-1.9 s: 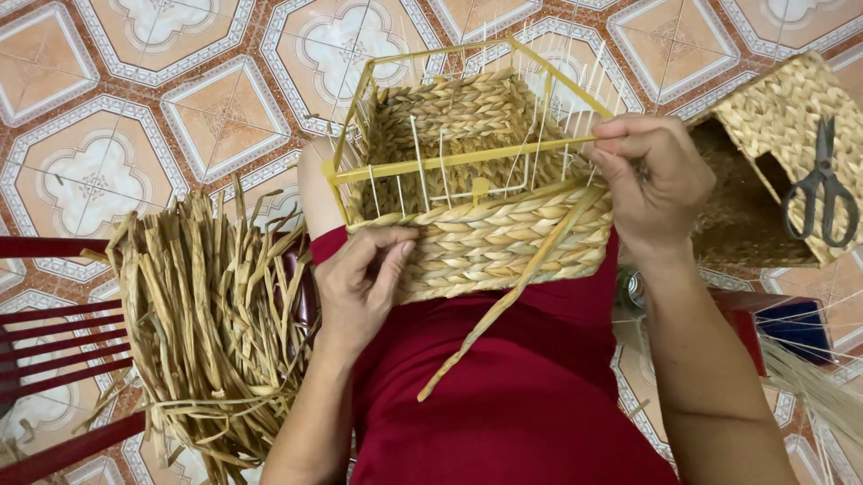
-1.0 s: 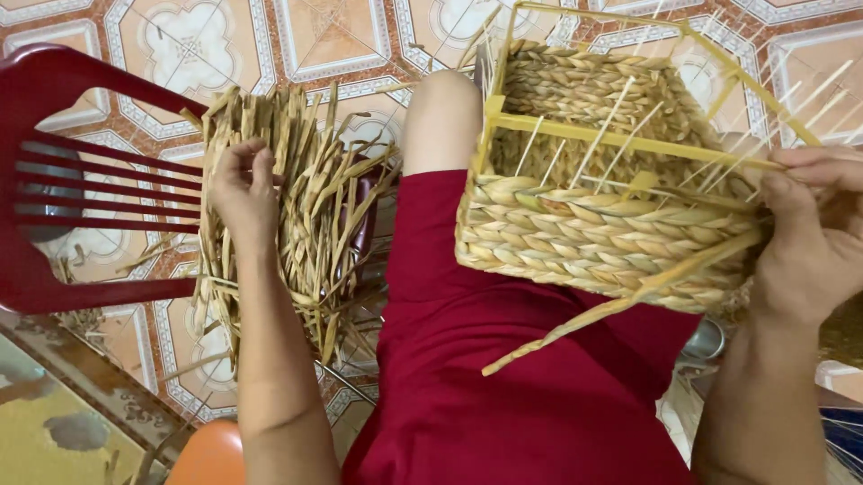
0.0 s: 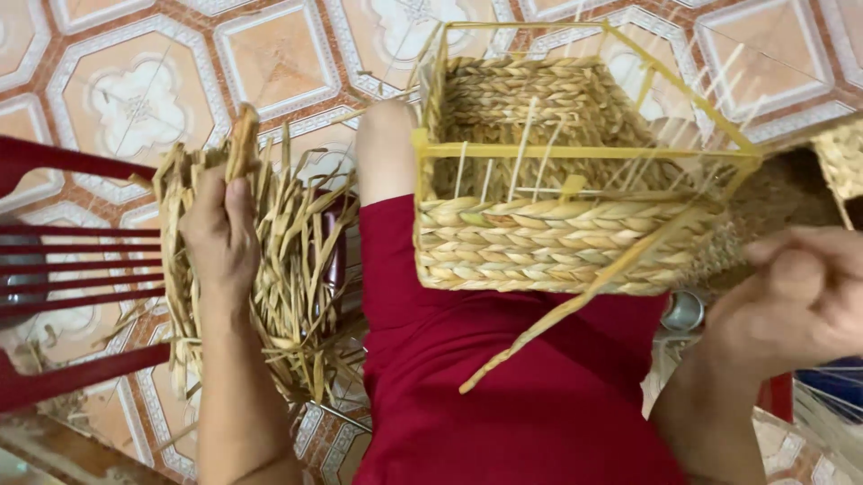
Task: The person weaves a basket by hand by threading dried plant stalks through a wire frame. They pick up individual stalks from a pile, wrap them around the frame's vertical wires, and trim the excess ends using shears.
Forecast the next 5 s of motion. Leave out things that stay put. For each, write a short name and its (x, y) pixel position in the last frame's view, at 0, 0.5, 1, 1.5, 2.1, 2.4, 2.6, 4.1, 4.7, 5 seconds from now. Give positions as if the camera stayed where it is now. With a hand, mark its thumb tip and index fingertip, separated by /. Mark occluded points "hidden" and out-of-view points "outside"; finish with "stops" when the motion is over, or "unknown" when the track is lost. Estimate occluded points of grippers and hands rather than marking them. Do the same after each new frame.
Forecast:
dried golden plant stalk: (580, 300) (580, 300) (580, 300) (580, 300) (580, 300) (619, 205) (509, 212) (591, 205) (443, 209) hidden
long dried greenish plant stalk: (240, 148) (462, 273) (461, 259) (459, 228) (483, 249) (499, 262) (506, 263) hidden (513, 227) (517, 230)
left hand: (244, 182)/(260, 180) (605, 334)/(625, 286) (727, 209)/(738, 186) (695, 216)/(706, 188) (641, 256)/(692, 189) (614, 197)/(614, 209) (605, 157)/(630, 175) (594, 226)/(599, 204) (620, 228)/(644, 190) (659, 208)/(672, 161)
right hand: (791, 253)/(787, 241) (618, 313)/(636, 304) (717, 197)/(735, 183) (707, 235)/(727, 233) (715, 186)/(722, 176) (670, 217)/(683, 191) (671, 199)/(683, 188) (625, 238)/(640, 200) (648, 210)/(672, 188) (664, 216)/(686, 191)

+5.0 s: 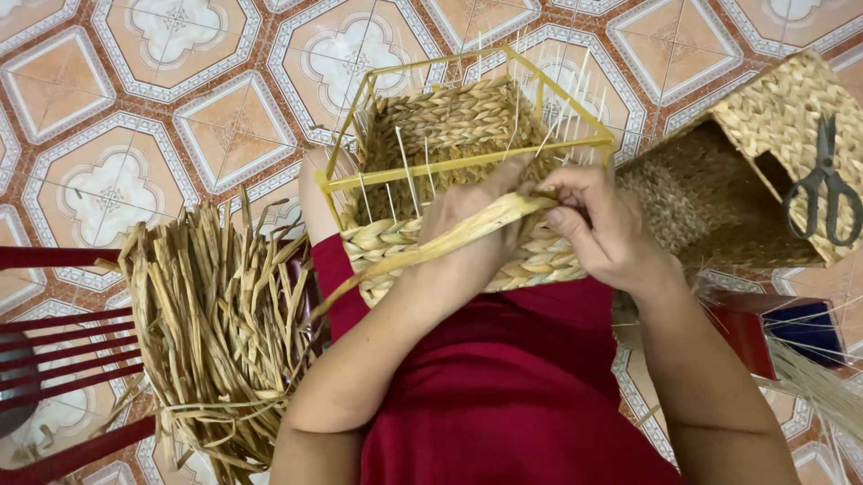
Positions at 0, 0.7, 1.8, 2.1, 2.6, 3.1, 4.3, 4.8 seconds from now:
dried golden plant stalk: hidden hidden (413, 183) (466, 211) (385, 214) (367, 260) (449, 295) (449, 295)
long dried greenish plant stalk: (425, 249) (381, 289) (410, 276) (432, 265) (475, 244) hidden (377, 229) (298, 341)
left hand: (532, 203)/(530, 161) (494, 218)/(485, 188) (405, 193)/(436, 206) (503, 202)/(503, 190) (464, 225)/(454, 197) (479, 266)/(477, 204) (463, 261)/(466, 243) (476, 244)/(470, 214)
right hand: (550, 208)/(555, 182) (523, 200)/(527, 193) (510, 200)/(515, 192) (530, 197)/(530, 186) (501, 204)/(503, 196) (503, 202)/(510, 184) (498, 221)/(492, 209) (560, 173)/(551, 158)

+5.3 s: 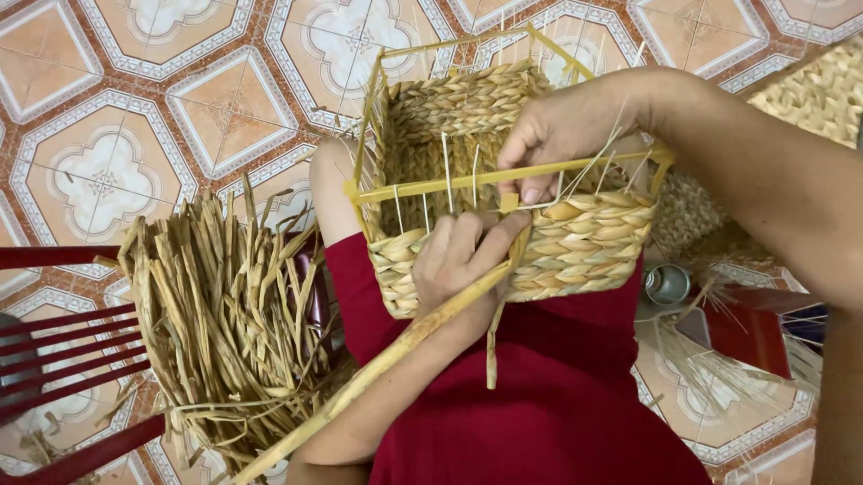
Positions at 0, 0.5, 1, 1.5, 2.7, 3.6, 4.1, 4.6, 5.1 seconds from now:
dried golden plant stalk: (495, 323) (495, 323) (495, 323) (495, 323) (495, 323) (495, 323) (495, 323) (495, 323) (489, 258)
long dried greenish plant stalk: (384, 361) (459, 355) (477, 361) hidden hidden (349, 349) (258, 331) (256, 345) (238, 373)
left hand: (518, 231)/(522, 211) (524, 244)/(519, 217) (514, 249)/(512, 226) (525, 255)/(517, 235) (489, 242)/(481, 229) (438, 293)/(420, 242) (383, 258)/(409, 247) (408, 293)/(409, 301) (443, 281)/(441, 264)
right hand: (522, 200)/(516, 210) (519, 198)/(503, 209) (536, 163)/(508, 173) (530, 179)/(521, 181) (504, 211)/(488, 210) (644, 108)/(649, 67) (515, 211)/(607, 118) (713, 180)/(717, 165) (509, 240)/(499, 216)

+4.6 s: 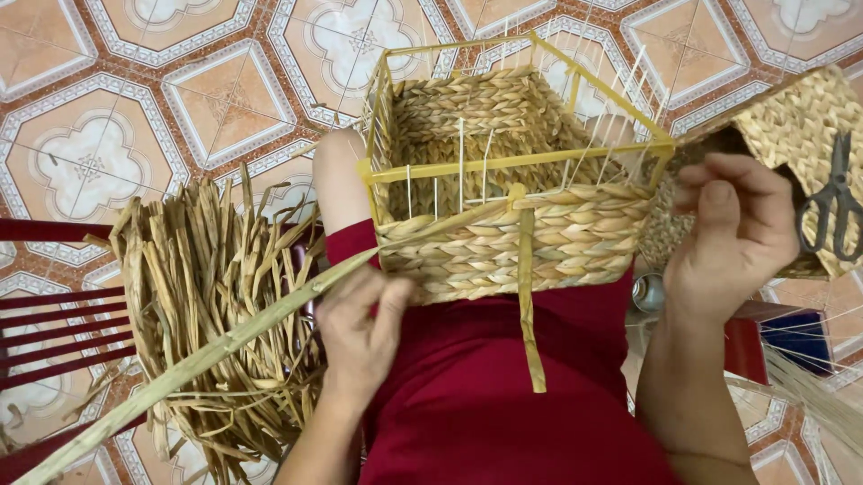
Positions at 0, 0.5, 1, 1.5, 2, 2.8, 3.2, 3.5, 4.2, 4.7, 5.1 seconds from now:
dried golden plant stalk: (527, 299) (513, 241) (500, 188) (438, 216) (412, 220) (386, 214) (372, 210) (359, 208) (446, 241) (449, 234) (453, 232)
long dried greenish plant stalk: (256, 326) (243, 349) (273, 357) (376, 291) (476, 227) (332, 248) (334, 100) (454, 237) (408, 226) stops
left hand: (412, 281)/(411, 289) (450, 267)/(448, 251) (471, 215)/(469, 181) (461, 240)/(443, 208) (452, 275)/(454, 204) (452, 222)/(452, 192) (459, 204)/(449, 196) (439, 231)/(419, 190) (390, 232)/(377, 217) (439, 196)/(425, 195) (426, 187)/(426, 186)
right hand: (711, 181)/(715, 167) (515, 231)/(508, 206) (507, 199)/(510, 186) (488, 209)/(481, 197) (507, 207)/(510, 187) (480, 209)/(484, 192) (499, 203)/(500, 186) (471, 209)/(456, 198) (481, 186)/(480, 161) (473, 178)/(478, 159) (469, 184)/(472, 168)

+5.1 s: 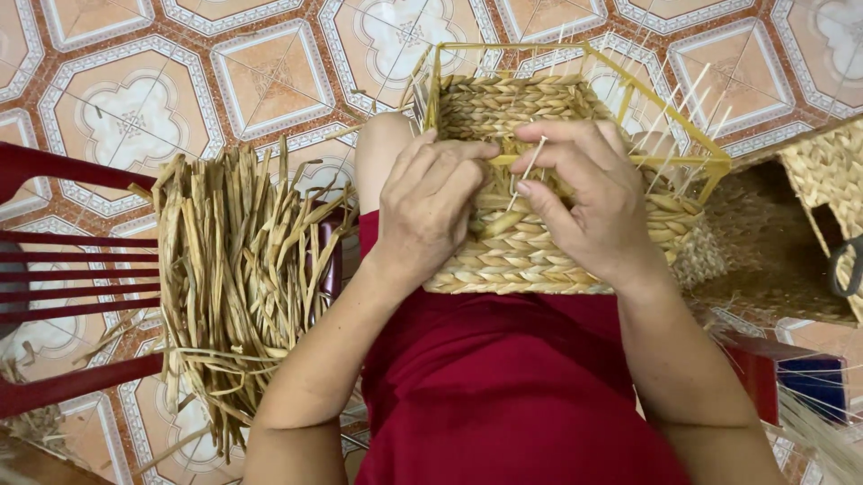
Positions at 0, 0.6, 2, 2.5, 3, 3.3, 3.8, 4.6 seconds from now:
woven basket with yellow wire frame: (564, 168) (558, 168) (547, 173) (531, 172) (541, 171) (537, 171) (537, 170) (555, 173)
dried golden plant stalk: (496, 226) (482, 234) (438, 212) hidden hidden hidden hidden hidden
long dried greenish plant stalk: (452, 218) (448, 220) (456, 236) (418, 270) (418, 270) (418, 270) (418, 270) (472, 237)
long dried tan plant stalk: hidden hidden hidden hidden (261, 259) (190, 250) (235, 257) (341, 273)
left hand: (476, 179)/(478, 178) (420, 238)/(405, 226) (452, 218)/(433, 195) (305, 206)/(303, 196) (271, 233)/(263, 231) (117, 185)/(129, 192) unknown
right hand: (518, 182)/(524, 166) (512, 192)/(528, 184) (477, 218)/(473, 200) (543, 210)/(548, 190) (577, 206)/(576, 204) (573, 204)/(571, 202) (569, 207)/(567, 203) (515, 226)/(523, 220)

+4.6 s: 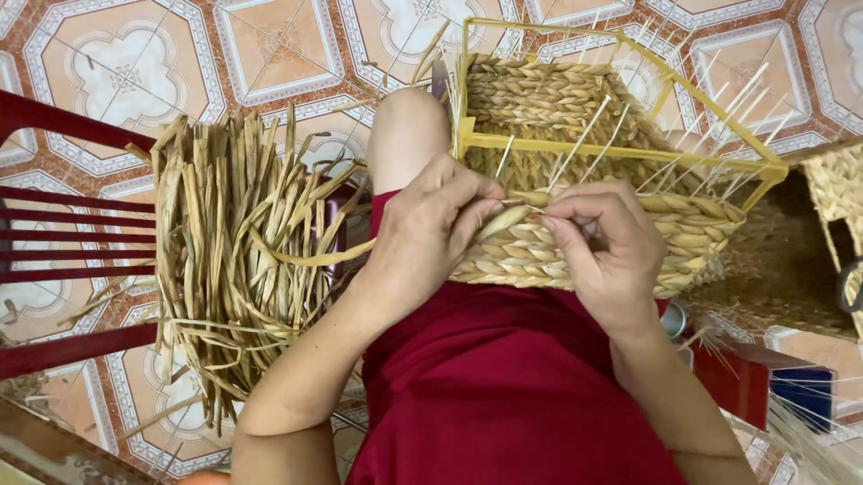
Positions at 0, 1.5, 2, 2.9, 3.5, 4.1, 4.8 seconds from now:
long dried greenish plant stalk: (499, 222) (383, 214) (448, 286) (353, 171) (329, 209) (427, 252) (427, 252)
long dried tan plant stalk: (364, 249) (390, 239) (330, 276) (326, 278) (375, 159) (381, 154) (398, 208)
left hand: (496, 204)/(493, 190) (392, 138)/(436, 150) (483, 207)/(490, 190) (453, 221)/(456, 195) (450, 223)/(442, 197) (440, 178)/(444, 161) (427, 160)/(427, 151)
right hand: (547, 214)/(558, 208) (492, 196)/(502, 182) (517, 185)/(520, 173) (499, 205)/(500, 186) (478, 181)/(487, 162) (480, 224)/(470, 171) (688, 243)/(685, 227)

